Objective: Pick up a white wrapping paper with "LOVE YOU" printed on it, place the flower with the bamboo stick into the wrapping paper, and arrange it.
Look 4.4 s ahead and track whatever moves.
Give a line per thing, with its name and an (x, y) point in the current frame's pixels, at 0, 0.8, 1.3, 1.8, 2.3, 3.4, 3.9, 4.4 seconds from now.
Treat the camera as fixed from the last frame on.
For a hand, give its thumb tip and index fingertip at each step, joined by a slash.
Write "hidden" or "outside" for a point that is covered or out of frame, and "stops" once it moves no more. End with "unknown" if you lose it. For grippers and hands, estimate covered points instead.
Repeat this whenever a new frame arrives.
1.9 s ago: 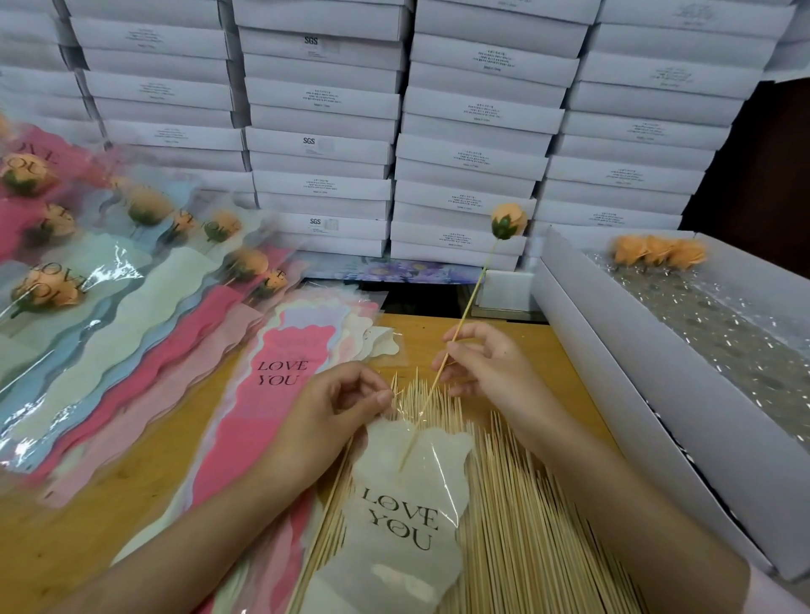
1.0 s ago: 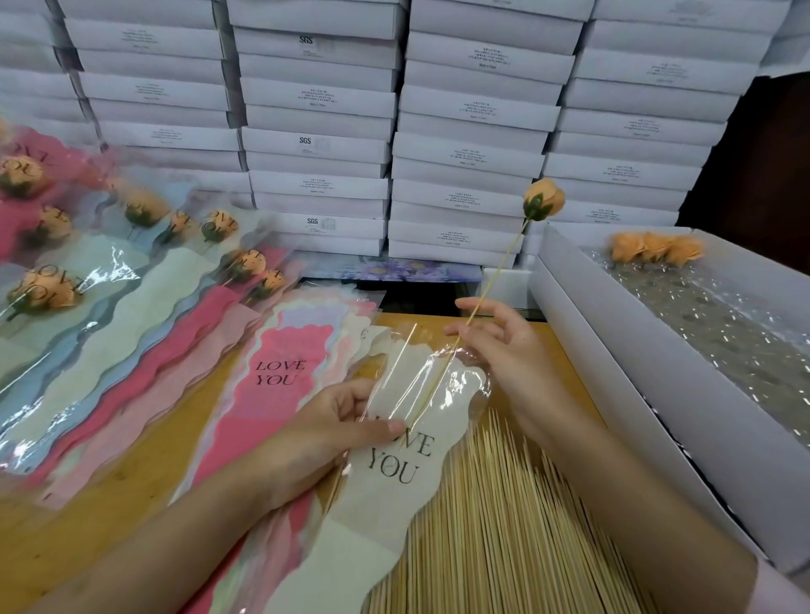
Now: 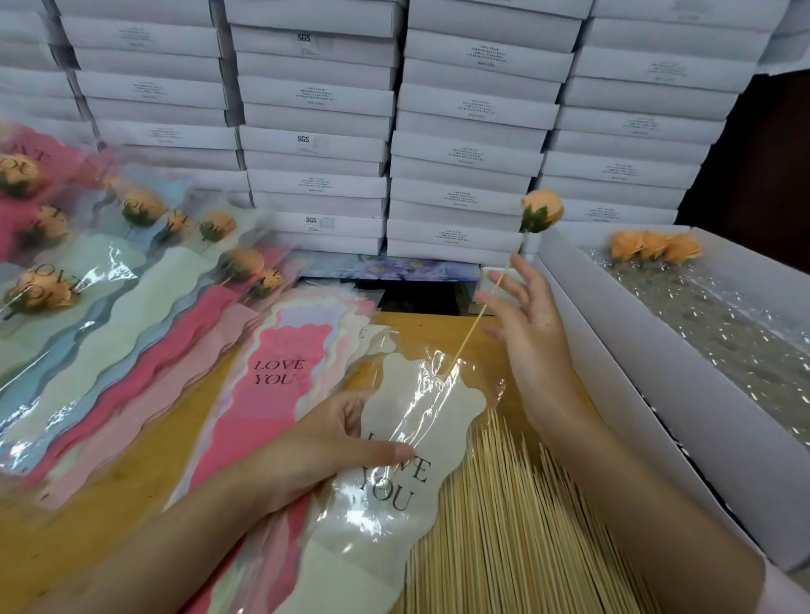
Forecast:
white LOVE YOU wrapping sleeve: (380, 506) (375, 510) (372, 504) (366, 509) (363, 511) (358, 506) (358, 503) (357, 499)
orange flower with bamboo stem: (540, 211) (467, 270) (462, 282) (521, 297) (496, 310) (446, 344) (422, 373) (420, 382)
left hand: (415, 457)/(421, 421) (410, 441)/(420, 417) (403, 434)/(413, 411) (409, 441)/(414, 433) (415, 437)/(403, 437) (411, 430)/(406, 413) (410, 424)/(415, 403) (389, 385)/(415, 396)
right hand: (489, 290)/(509, 250) (454, 329)/(432, 319) (453, 328)/(426, 340) (502, 306)/(518, 287) (501, 305)/(504, 297) (463, 315)/(450, 323) (424, 335)/(422, 353) (423, 349)/(433, 354)

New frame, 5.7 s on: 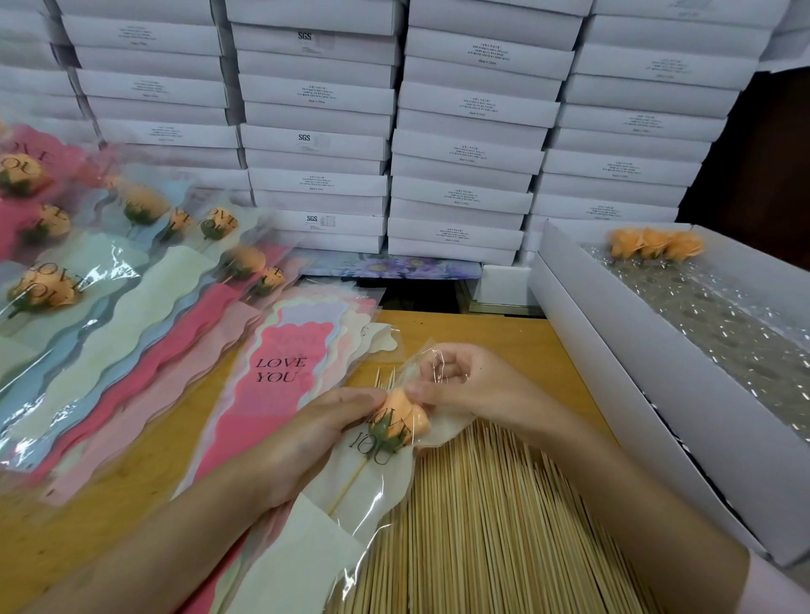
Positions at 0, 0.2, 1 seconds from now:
orange flower with bamboo stem: (396, 423) (396, 424) (379, 435)

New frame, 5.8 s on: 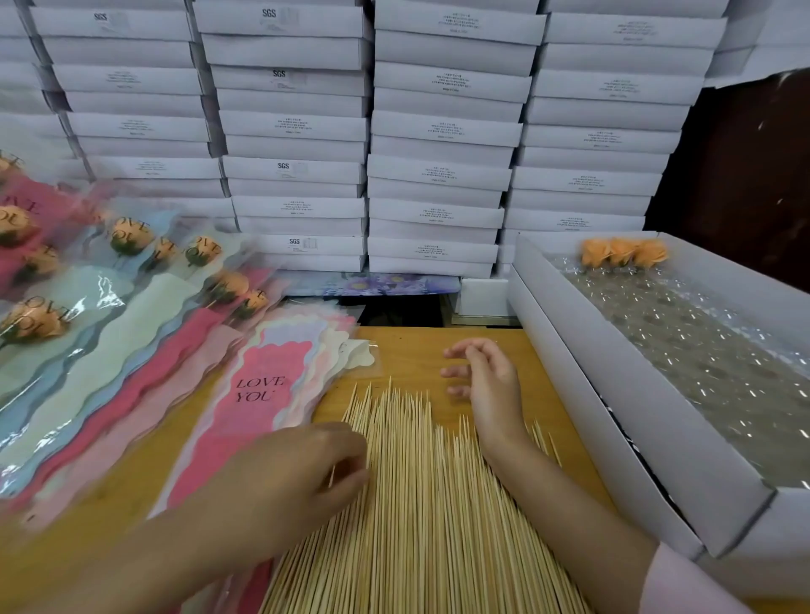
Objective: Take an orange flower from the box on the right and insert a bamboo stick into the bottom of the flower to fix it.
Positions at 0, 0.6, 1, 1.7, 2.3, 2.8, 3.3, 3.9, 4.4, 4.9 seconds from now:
orange flower head: (595, 252) (595, 252) (595, 252) hidden hidden hidden hidden hidden hidden (559, 211)

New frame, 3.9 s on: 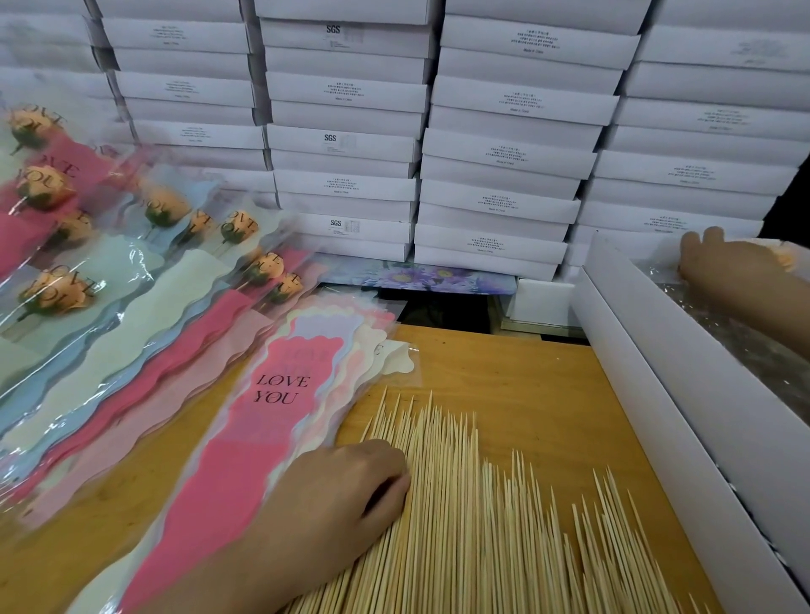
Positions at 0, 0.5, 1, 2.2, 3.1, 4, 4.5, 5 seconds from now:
orange flower head: hidden hidden (755, 207) (404, 459) (364, 412) (363, 419) stops
thin bamboo stick: hidden hidden hidden hidden hidden (477, 499) (509, 581) (504, 586)
left hand: (411, 471)/(393, 487) (409, 471)/(387, 487) (408, 467)/(382, 492) (414, 456)/(423, 419) (378, 414)/(383, 373) (378, 420)/(379, 374) (382, 418)/(389, 390) (382, 422)/(390, 388)

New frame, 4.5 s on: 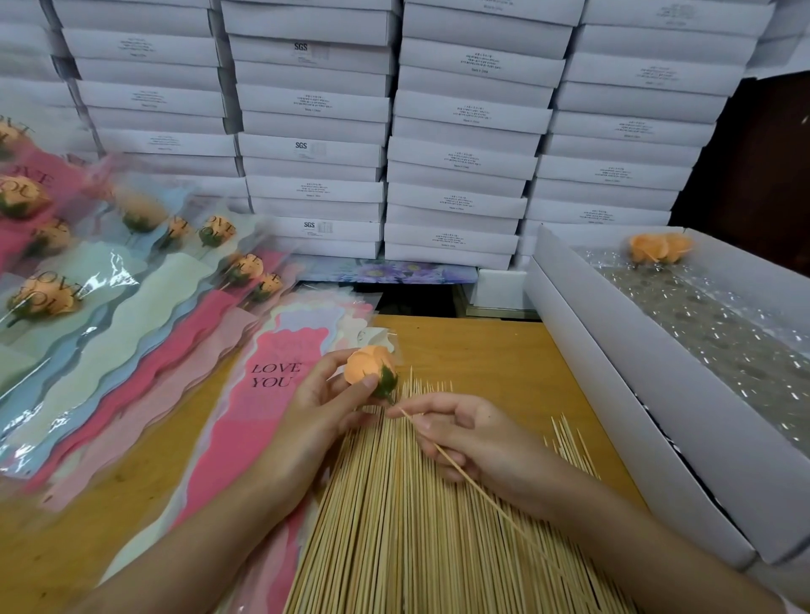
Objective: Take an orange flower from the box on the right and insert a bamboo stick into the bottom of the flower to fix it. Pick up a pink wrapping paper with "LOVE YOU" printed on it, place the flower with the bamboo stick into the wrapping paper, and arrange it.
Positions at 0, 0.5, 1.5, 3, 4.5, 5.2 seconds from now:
orange flower head: (370, 371) (371, 372) (380, 377) (405, 229) (415, 226) (508, 231)
thin bamboo stick: (487, 496) (484, 500) (480, 489) (452, 390) (458, 394) (489, 382)
pink LOVE YOU wrapping sleeve: (237, 448) (237, 448) (237, 448) (233, 462) (248, 449) (341, 489)
left hand: (376, 382)/(378, 361) (376, 385)/(378, 361) (386, 387)/(387, 367) (289, 382)/(265, 338) (284, 372)/(276, 312) (373, 421)/(381, 348)
right hand: (409, 422)/(383, 412) (407, 422)/(381, 418) (411, 419)/(407, 404) (451, 385)/(433, 387) (454, 380)/(435, 384) (485, 359)/(475, 344)

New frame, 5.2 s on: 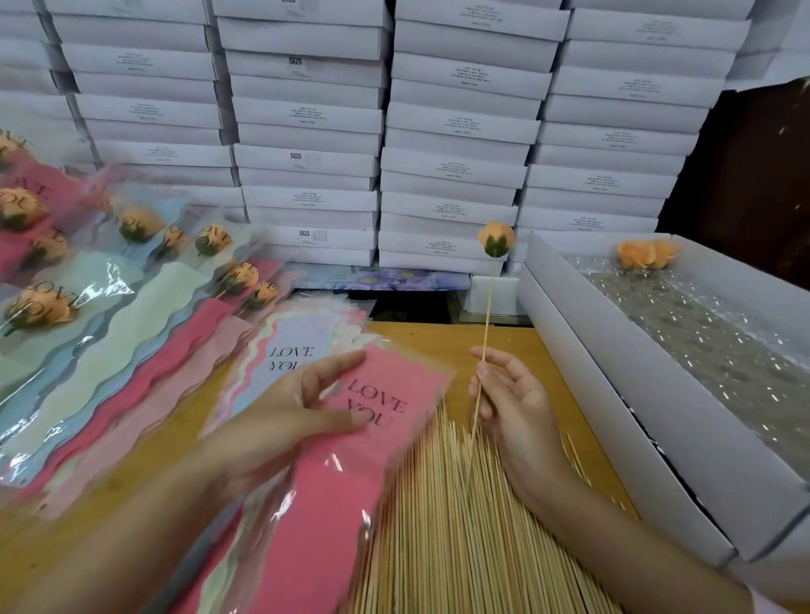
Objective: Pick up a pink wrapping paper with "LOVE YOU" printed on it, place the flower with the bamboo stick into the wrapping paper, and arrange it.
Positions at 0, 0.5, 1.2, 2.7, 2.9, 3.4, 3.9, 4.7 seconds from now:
orange flower head: (496, 239) (492, 243) (524, 239) (493, 246) (462, 257) (491, 241) (482, 239) (476, 296)
thin bamboo stick: (480, 386) (477, 387) (462, 370) (413, 379) (396, 398) (414, 378) (417, 384) (390, 453)
pink LOVE YOU wrapping sleeve: (334, 494) (350, 538) (334, 553) (339, 547) (339, 543) (352, 515) (356, 523) (346, 530)
left hand: (365, 426)/(374, 354) (382, 419)/(367, 422) (374, 414)/(361, 407) (368, 399)/(364, 405) (365, 395)/(361, 401) (374, 399)/(385, 396) (386, 460)/(358, 451) (387, 481)/(387, 437)
right hand: (475, 364)/(465, 350) (472, 366)/(463, 353) (461, 356)/(461, 332) (418, 355)/(410, 362) (400, 372)/(394, 381) (418, 357)/(416, 349) (440, 324)/(452, 291) (457, 327)/(445, 311)

